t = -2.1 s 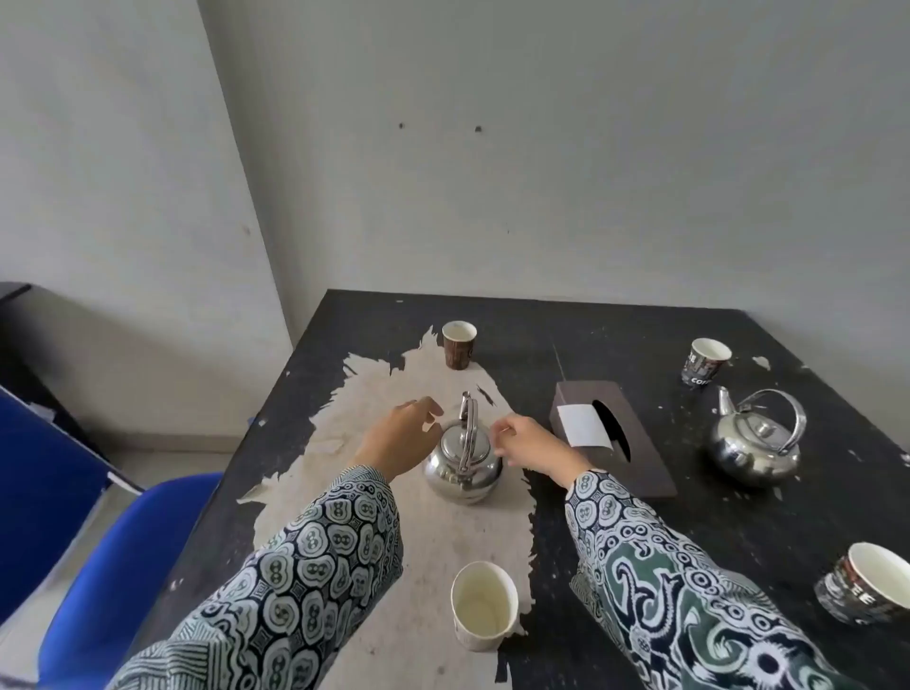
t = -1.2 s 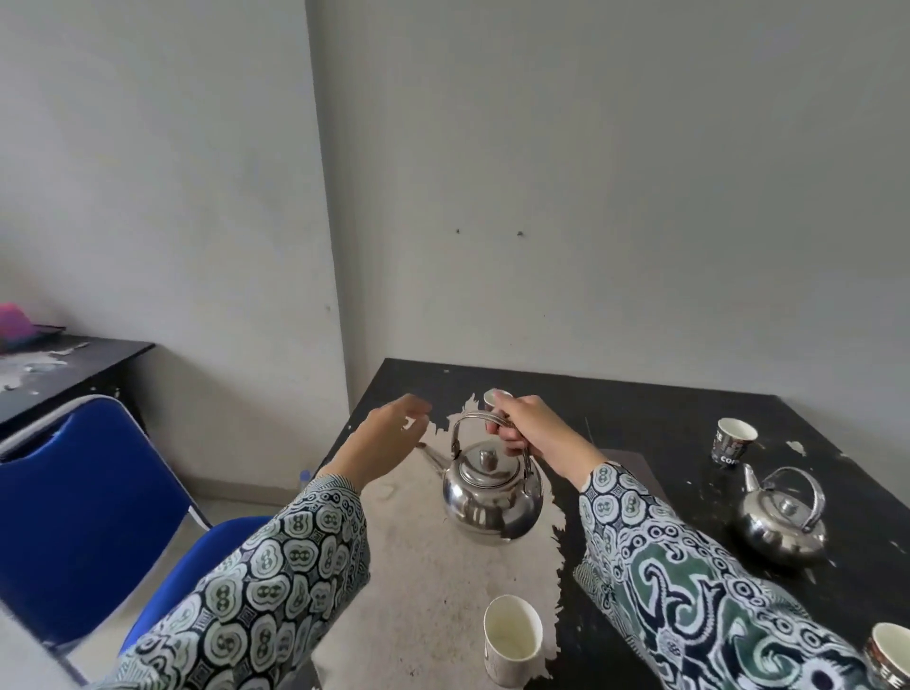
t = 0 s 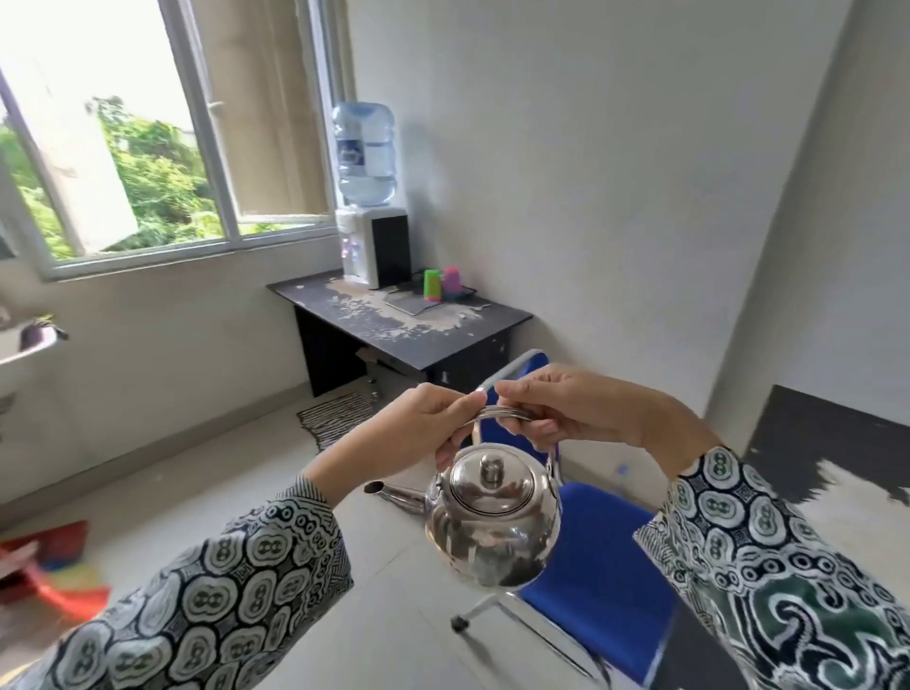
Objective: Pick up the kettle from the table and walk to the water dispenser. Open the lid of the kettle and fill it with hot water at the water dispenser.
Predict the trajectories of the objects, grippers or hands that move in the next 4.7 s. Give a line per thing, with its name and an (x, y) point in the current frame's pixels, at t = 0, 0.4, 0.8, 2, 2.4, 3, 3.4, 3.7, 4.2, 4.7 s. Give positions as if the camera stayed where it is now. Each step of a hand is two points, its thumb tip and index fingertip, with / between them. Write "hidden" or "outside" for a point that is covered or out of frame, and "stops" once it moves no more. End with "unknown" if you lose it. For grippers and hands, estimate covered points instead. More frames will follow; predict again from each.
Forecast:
stainless steel kettle: (492, 518) (313, 429) (271, 352) (289, 257) (318, 261) (331, 268) stops
round steel kettle lid with knob: (491, 478) (309, 402) (269, 333) (289, 249) (317, 254) (331, 262) (335, 267) stops
left hand: (486, 394)/(460, 443) (308, 343)/(281, 377) (270, 297)/(251, 317) (292, 231)/(286, 243) (317, 244)/(319, 251) (333, 255)/(330, 265) (329, 269)/(332, 267) (330, 269)/(339, 264) stops
right hand: (493, 386)/(509, 434) (308, 342)/(316, 371) (274, 293)/(277, 313) (291, 238)/(289, 239) (319, 247)/(316, 250) (334, 260)/(333, 260) (325, 277)/(329, 269) (334, 268)/(340, 268) stops

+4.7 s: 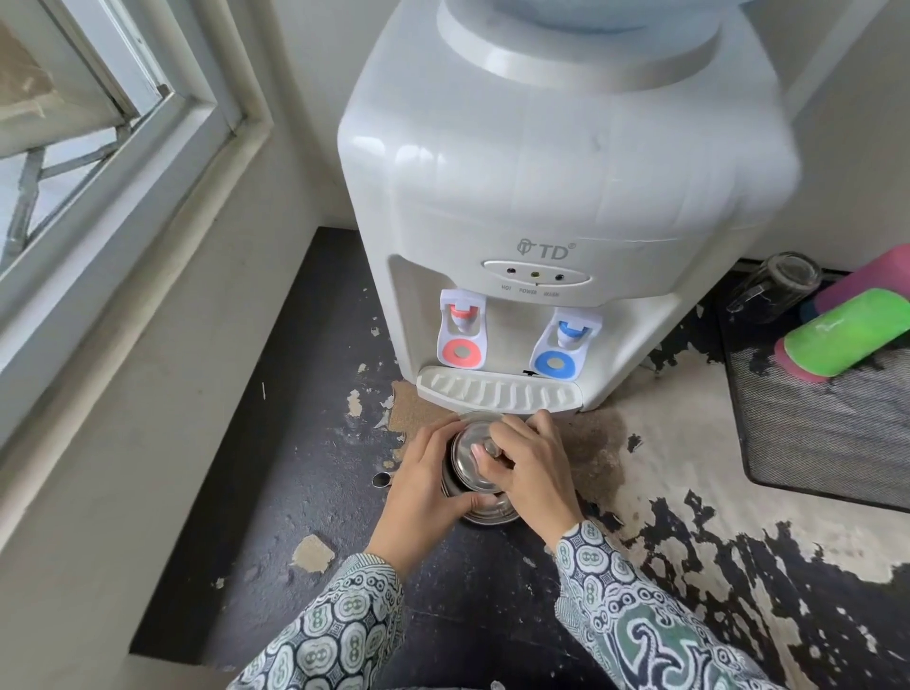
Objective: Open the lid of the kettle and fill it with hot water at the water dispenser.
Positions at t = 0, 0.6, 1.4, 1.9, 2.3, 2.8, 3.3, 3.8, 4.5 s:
left hand: (501, 495)/(472, 417) (500, 502)/(467, 422) (497, 502)/(470, 420) (497, 497)/(470, 423) (498, 495)/(471, 415) (498, 499)/(445, 399) (499, 489)/(458, 404) (499, 495)/(460, 406) (505, 494)/(494, 403)
right hand: (476, 444)/(499, 457) (470, 429)/(499, 451) (453, 457)/(474, 396) (468, 429)/(476, 430) (462, 432)/(477, 432) (453, 457)/(461, 428) (460, 438)/(464, 430) (460, 460)/(462, 434) (457, 453)/(488, 398)

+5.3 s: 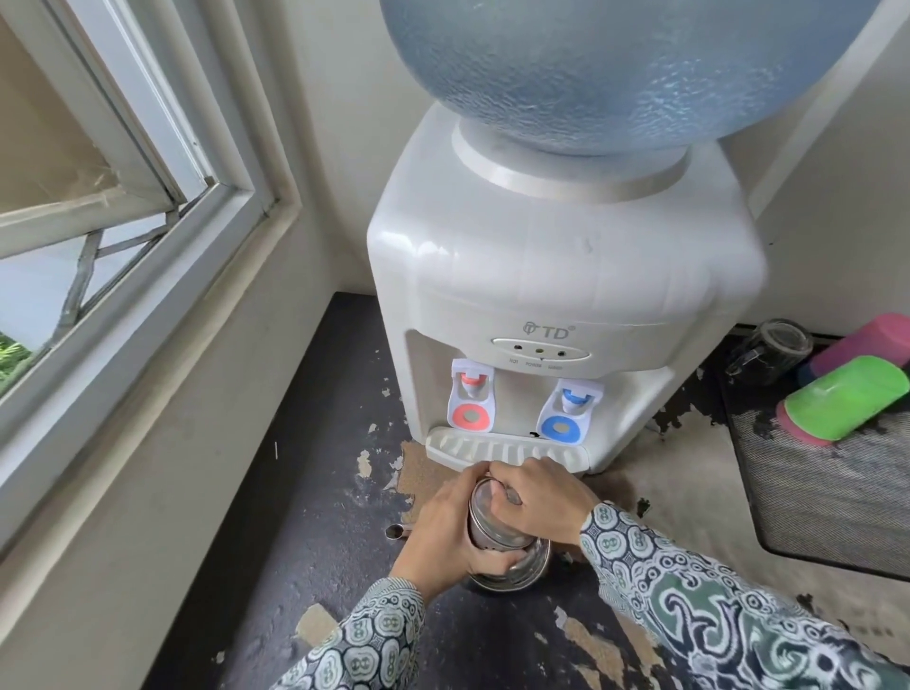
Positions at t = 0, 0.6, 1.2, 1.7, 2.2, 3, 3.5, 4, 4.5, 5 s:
stainless steel kettle: (505, 542) (503, 539) (504, 538) (500, 542) (486, 525) (468, 461) stops
round steel kettle lid with knob: (500, 514) (526, 488) (599, 525) (576, 561) (598, 562) stops
left hand: (530, 555)/(498, 466) (529, 563)/(508, 476) (516, 575)/(509, 478) (520, 593)/(476, 475) (496, 572)/(444, 483) (474, 501)/(437, 406) (474, 502)/(440, 420) (474, 498)/(442, 412) (473, 497)/(440, 416) (472, 497)/(436, 424)
right hand: (495, 485)/(501, 484) (517, 439)/(522, 498) (604, 487)/(580, 502) (563, 539)/(568, 517) (529, 493)/(521, 468) (457, 447)/(477, 416) (493, 406)/(471, 435) (484, 473)/(479, 449) (489, 476)/(483, 447) (489, 478)/(484, 439)

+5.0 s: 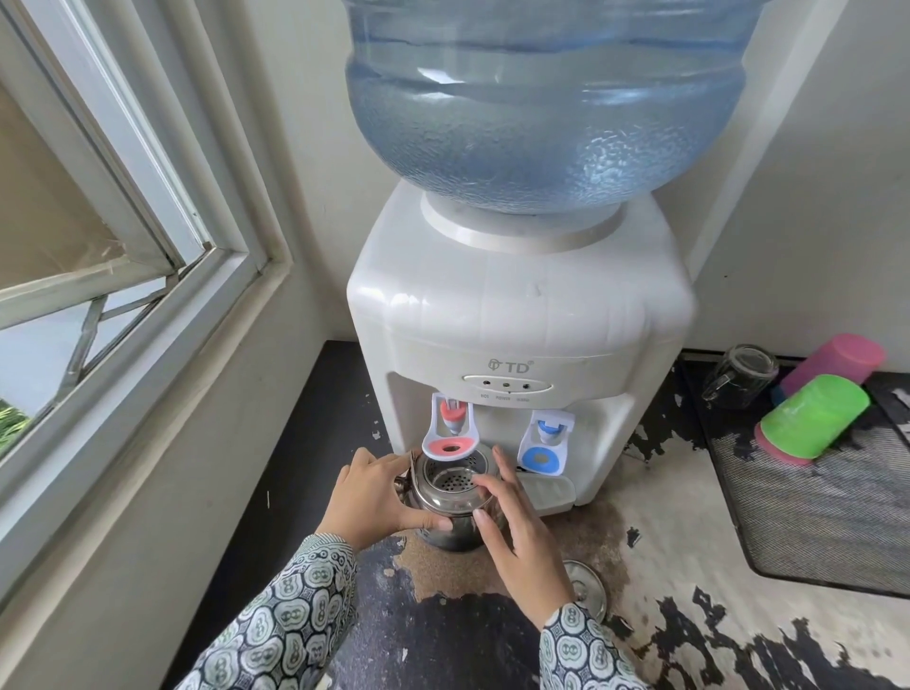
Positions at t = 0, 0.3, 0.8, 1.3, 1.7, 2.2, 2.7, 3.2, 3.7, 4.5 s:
stainless steel kettle: (454, 498) (453, 498) (455, 498) (456, 499) (458, 501) (457, 502) (454, 503) (452, 504) (449, 508) (454, 555)
left hand: (455, 530)/(423, 462) (456, 527)/(425, 459) (455, 524)/(429, 454) (458, 528)/(429, 455) (459, 541)/(424, 455) (453, 538)/(421, 450) (447, 529)/(429, 443) (447, 529)/(424, 442) (447, 537)/(427, 440) (444, 621)/(431, 510)
right hand: (473, 511)/(467, 474) (475, 512)/(466, 473) (487, 501)/(470, 481) (491, 502)/(470, 484) (488, 512)/(473, 488) (470, 434)/(455, 416) (455, 429)/(457, 436) (459, 448)/(459, 461) (467, 458)/(471, 447) (488, 559)/(500, 530)

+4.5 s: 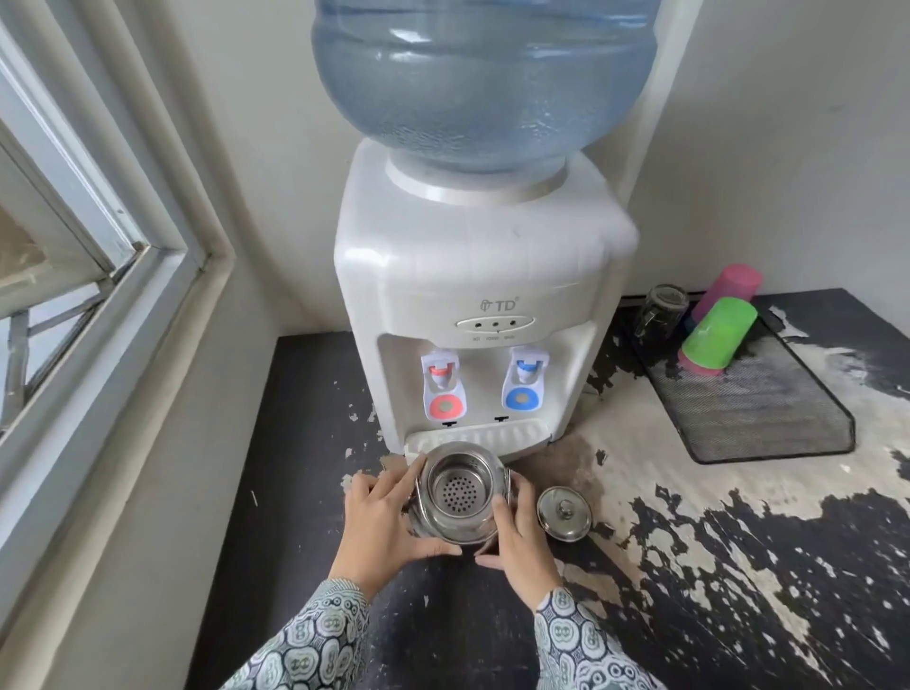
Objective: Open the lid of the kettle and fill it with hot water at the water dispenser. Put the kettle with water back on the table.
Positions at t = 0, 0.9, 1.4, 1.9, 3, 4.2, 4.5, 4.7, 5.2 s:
stainless steel kettle: (461, 495) (465, 514) (454, 514) (454, 512) (463, 509) outside outside outside hidden
round steel kettle lid with knob: (564, 514) (520, 464) (465, 499) (466, 507) (468, 500) outside outside outside outside
left hand: (468, 547)/(429, 464) (471, 563)/(430, 473) (470, 560)/(429, 475) (469, 555)/(429, 473) (441, 437)/(455, 494) outside outside outside unknown
right hand: (492, 492)/(496, 467) (516, 471)/(525, 457) (461, 509)/(460, 486) (465, 542)/(443, 476) (493, 436)/(490, 486) outside outside unknown

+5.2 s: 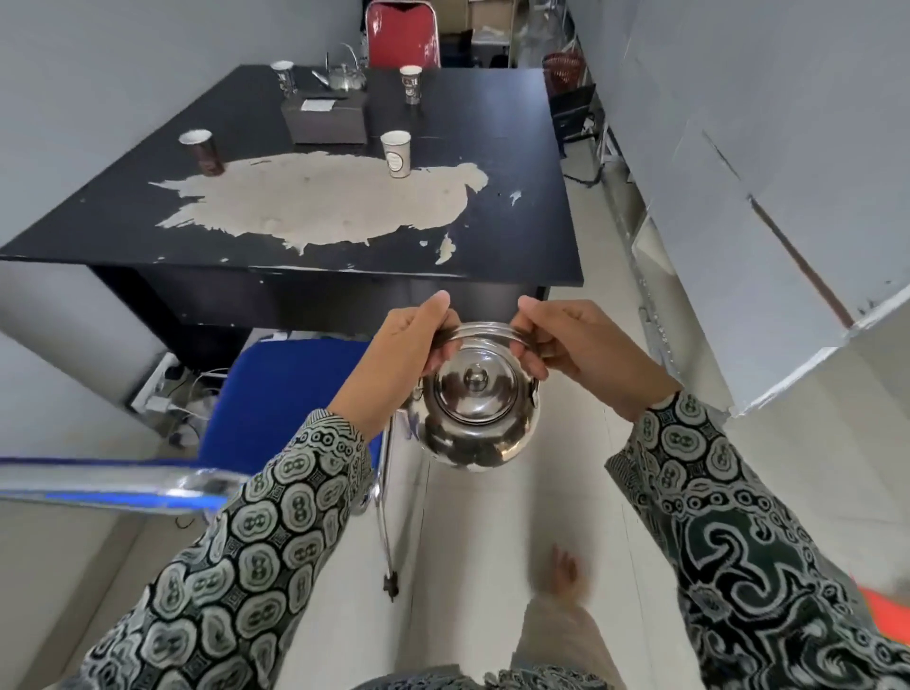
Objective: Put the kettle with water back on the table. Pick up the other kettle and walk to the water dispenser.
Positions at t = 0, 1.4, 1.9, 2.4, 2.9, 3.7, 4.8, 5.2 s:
stainless steel kettle: (475, 404) (553, 131) (504, 46) (383, 32) (340, 140) (317, 152) stops
round steel kettle lid with knob: (476, 381) (549, 116) (497, 26) (375, 15) (334, 130) (311, 141) stops
left hand: (447, 289)/(446, 351) (537, 83)/(537, 71) (534, 30)/(513, 12) (410, 22)/outside (359, 143)/(332, 123) (337, 162)/(309, 136) (357, 22)/(356, 34) (352, 39)/(356, 46)
right hand: (515, 300)/(509, 356) (565, 75)/(550, 82) outside outside (335, 102)/(328, 98) (335, 116)/(328, 130) (369, 30)/(364, 31) (358, 45)/(356, 54)

